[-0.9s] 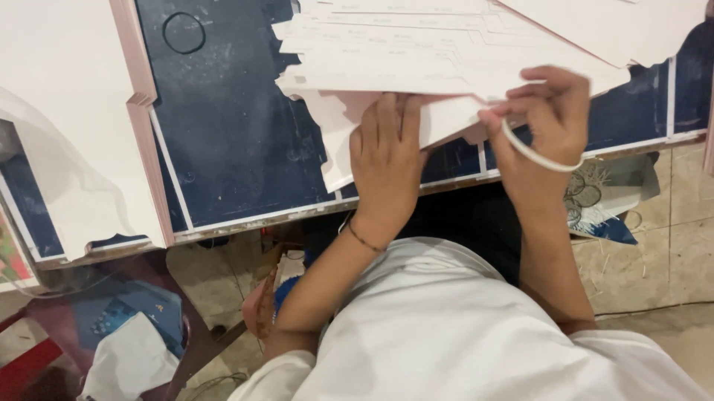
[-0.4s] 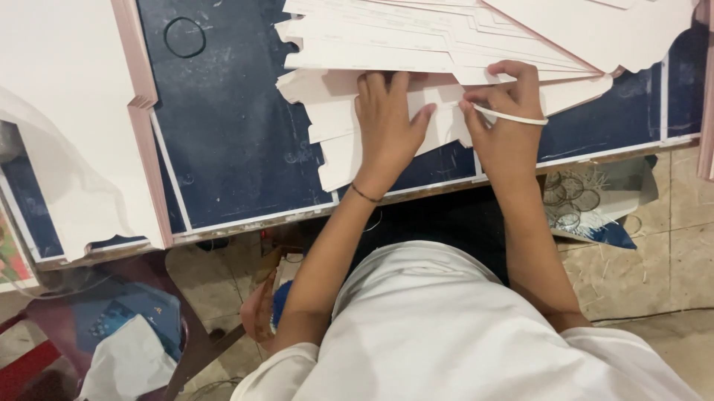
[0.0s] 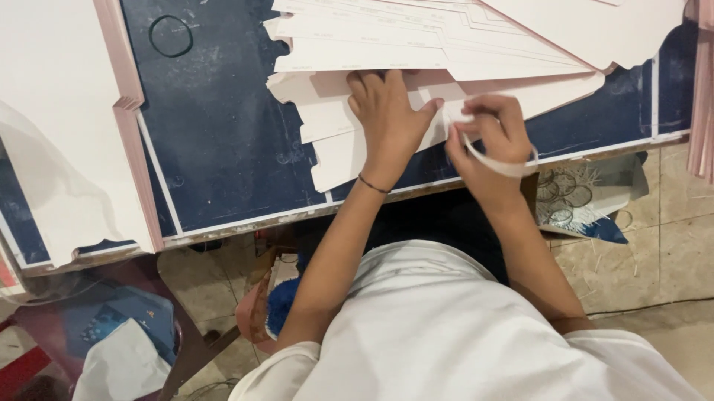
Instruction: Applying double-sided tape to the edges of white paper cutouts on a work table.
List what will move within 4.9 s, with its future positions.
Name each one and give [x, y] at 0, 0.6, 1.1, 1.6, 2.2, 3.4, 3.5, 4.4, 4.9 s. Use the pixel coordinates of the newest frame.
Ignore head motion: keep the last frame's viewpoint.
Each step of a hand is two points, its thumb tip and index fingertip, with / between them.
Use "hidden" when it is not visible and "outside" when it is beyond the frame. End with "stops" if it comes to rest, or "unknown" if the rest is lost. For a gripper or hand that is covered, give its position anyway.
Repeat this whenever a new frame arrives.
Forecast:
thin white double-sided tape roll: [501, 159] [378, 192] [431, 176] [508, 132] [500, 126] [382, 188] [380, 188] [515, 136] [524, 148]
white paper cutout: [417, 98] [395, 55] stops
white paper cutout: [418, 137] [418, 137] [418, 137] [411, 133] [419, 103] [391, 91] stops
white paper cutout: hidden hidden hidden hidden [418, 136] [418, 136] [418, 136] [413, 138] [418, 104]
left hand: [440, 100]/[402, 92] [316, 176]/[312, 168] [323, 179]/[311, 170] [366, 166]/[338, 138] [446, 122]/[418, 62] [319, 176]/[316, 169] [322, 180]/[317, 170] [333, 177]/[314, 170] [400, 110]/[405, 105]
right hand: [458, 119]/[460, 124] [328, 187]/[334, 186] [370, 165]/[382, 159] [450, 126]/[463, 129] [456, 98]/[463, 105] [332, 188]/[338, 186] [333, 183]/[340, 183] [459, 124]/[472, 128] [468, 99]/[483, 110]

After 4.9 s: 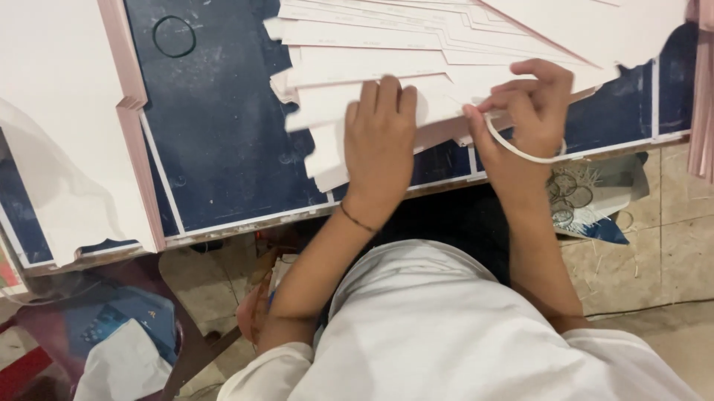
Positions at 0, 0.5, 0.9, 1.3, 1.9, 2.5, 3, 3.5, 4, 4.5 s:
thin white double-sided tape roll: [524, 145] [502, 131] [496, 163] [399, 190] [432, 182] [516, 136] [521, 142] [513, 128] [501, 124] [505, 137]
white paper cutout: [424, 137] [424, 137] [424, 137] [424, 137] [424, 137] [417, 138] [420, 140] [417, 139] [420, 108] [421, 100]
left hand: [400, 108]/[406, 103] [431, 107]/[415, 65] [436, 100]/[416, 62] [329, 162]/[308, 125] [326, 182]/[302, 150] [390, 169]/[376, 143] [385, 163]/[385, 153] [380, 177]/[367, 169] [404, 122]/[406, 87] [444, 108]/[416, 77]
right hand: [468, 96]/[483, 107] [454, 102]/[462, 107] [455, 122]/[454, 125] [348, 184]/[353, 179] [370, 171]/[382, 167] [460, 127]/[472, 128] [465, 123]/[479, 127] [460, 130]/[470, 131] [458, 104]/[464, 108] [460, 112]/[462, 115]

